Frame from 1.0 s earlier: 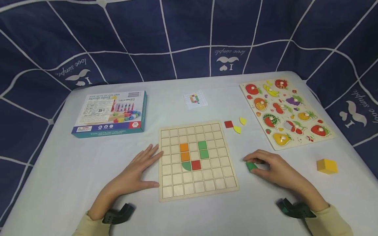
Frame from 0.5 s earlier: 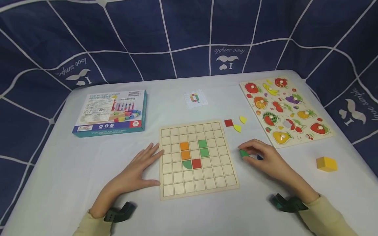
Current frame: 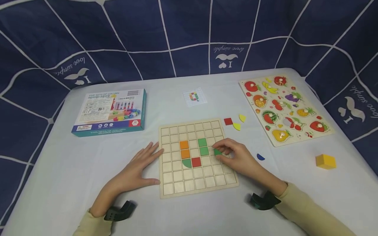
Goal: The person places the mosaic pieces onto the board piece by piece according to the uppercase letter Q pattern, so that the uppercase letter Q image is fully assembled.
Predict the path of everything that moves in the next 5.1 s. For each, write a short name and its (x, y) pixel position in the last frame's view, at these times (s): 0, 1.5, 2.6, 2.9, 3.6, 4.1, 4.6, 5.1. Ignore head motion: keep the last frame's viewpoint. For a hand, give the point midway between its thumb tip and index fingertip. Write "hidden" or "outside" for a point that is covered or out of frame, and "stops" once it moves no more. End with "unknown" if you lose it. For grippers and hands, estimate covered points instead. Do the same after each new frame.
green quarter-circle mosaic piece: (217, 152) (206, 162) stops
right hand: (213, 154) (204, 164) (202, 163) (199, 165) (202, 164) (210, 154) (235, 122) (234, 126)

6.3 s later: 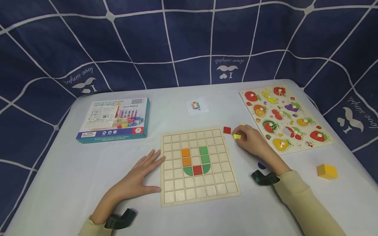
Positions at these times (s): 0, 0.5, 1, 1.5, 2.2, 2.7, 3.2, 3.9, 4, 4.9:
yellow curved mosaic piece: (237, 136) (235, 137) (220, 132) (190, 136) (184, 144) stops
right hand: (234, 138) (234, 136) (218, 130) (190, 134) (183, 142) (186, 139) (225, 127) (225, 130) (226, 129) (224, 124)

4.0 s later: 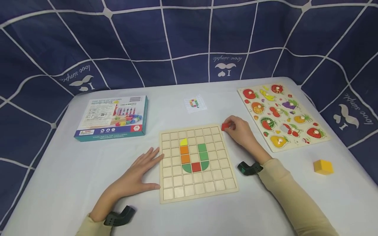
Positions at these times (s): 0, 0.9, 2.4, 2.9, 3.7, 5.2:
red square mosaic piece: (226, 126) (221, 124) (192, 140) stops
right hand: (224, 127) (222, 122) (191, 138) (209, 129) (238, 124) (237, 128)

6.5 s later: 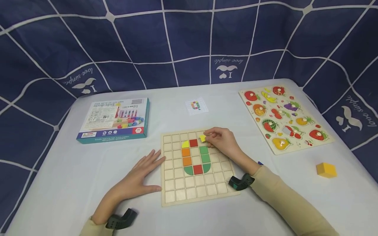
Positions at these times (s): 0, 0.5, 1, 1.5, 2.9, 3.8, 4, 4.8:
blue semicircle mosaic piece: (260, 164) (260, 164) (260, 164) (260, 164) (260, 162) (212, 173) (210, 175) (208, 177)
right hand: (203, 137) (202, 140) (201, 143) (202, 142) (261, 166) (211, 177) (208, 180) (206, 180)

